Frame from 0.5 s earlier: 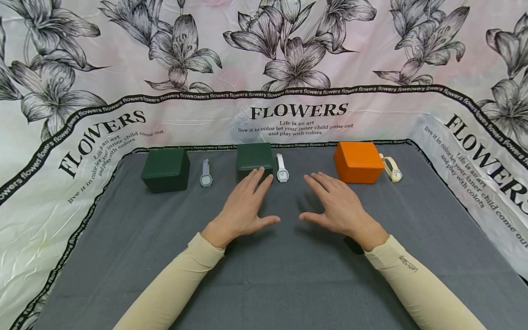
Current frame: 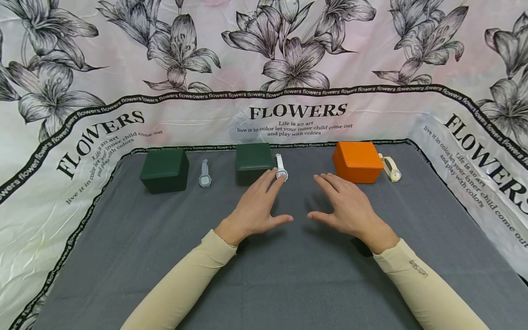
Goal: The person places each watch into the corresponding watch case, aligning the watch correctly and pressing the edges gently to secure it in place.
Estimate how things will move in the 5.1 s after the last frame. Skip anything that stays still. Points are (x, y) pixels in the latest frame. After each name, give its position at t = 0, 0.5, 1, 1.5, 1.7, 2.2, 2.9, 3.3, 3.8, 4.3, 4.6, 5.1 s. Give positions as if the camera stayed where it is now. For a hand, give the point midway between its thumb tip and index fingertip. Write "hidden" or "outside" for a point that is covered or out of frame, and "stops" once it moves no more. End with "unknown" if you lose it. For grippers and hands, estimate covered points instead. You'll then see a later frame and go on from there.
left hand: (292, 196) (304, 195) (314, 193) (327, 187) (331, 185) (339, 180) (345, 172) (343, 170) (346, 169) stops
right hand: (316, 197) (331, 193) (344, 190) (358, 185) (363, 182) (370, 175) (378, 168) stops

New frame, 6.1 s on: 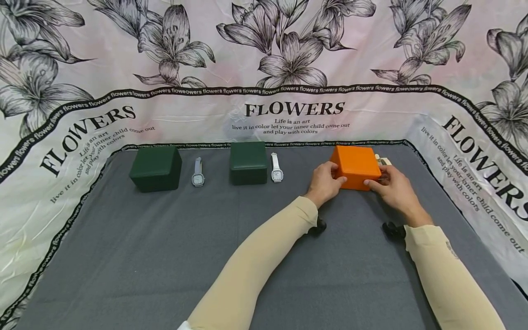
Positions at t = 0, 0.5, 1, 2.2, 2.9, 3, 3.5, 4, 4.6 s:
orange watch box: (356, 168) (354, 170) (350, 172) (337, 179) (331, 182) (330, 182) (325, 185) (316, 189) (307, 193)
left hand: (345, 172) (343, 176) (338, 180) (327, 186) (320, 189) (319, 190) (313, 194) (304, 198) (295, 203)
right hand: (374, 173) (372, 176) (367, 179) (356, 183) (348, 186) (347, 186) (341, 190) (333, 194) (323, 199)

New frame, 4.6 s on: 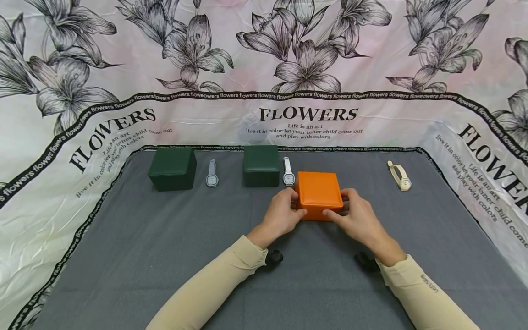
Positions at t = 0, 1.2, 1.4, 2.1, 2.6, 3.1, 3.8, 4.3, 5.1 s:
orange watch box: (318, 195) (298, 196) (294, 197) (285, 199) (282, 199) stops
left hand: (306, 205) (286, 207) (282, 208) (273, 209) (270, 210) (269, 211) (267, 213) stops
right hand: (334, 202) (313, 204) (309, 204) (300, 207) (298, 208) (296, 209) (297, 210) (299, 206) (299, 197)

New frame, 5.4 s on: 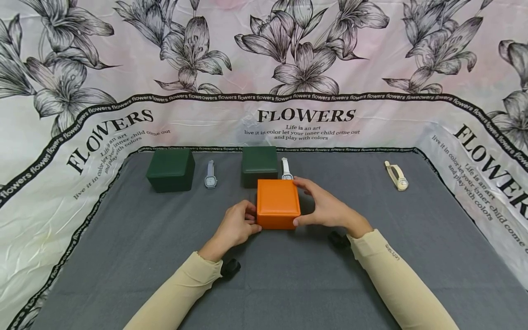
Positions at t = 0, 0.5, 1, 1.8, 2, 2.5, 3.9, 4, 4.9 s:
right hand: (296, 200) (297, 201) (296, 201) (295, 199) (295, 196) (295, 191) (296, 173) stops

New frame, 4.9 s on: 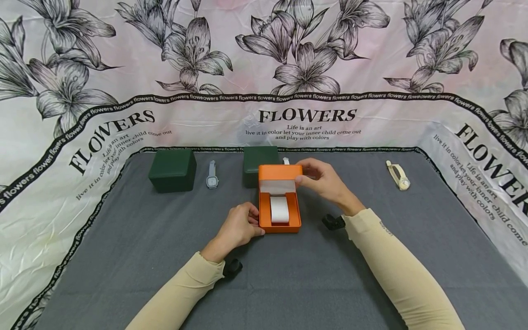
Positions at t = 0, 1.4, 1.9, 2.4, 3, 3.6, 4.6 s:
right hand: (298, 173) (301, 165) (301, 165) (303, 166) (309, 171) (316, 178) (342, 179)

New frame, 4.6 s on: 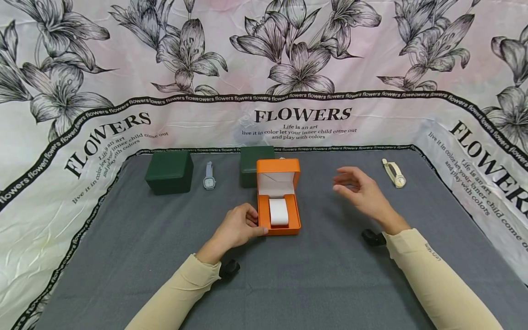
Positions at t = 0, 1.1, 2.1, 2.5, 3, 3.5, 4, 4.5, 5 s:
left hand: (267, 224) (266, 221) (276, 212) (279, 212) stops
right hand: (338, 179) (378, 173) (394, 172) (400, 173) (401, 174) (400, 176) (399, 178) (398, 180) (394, 179)

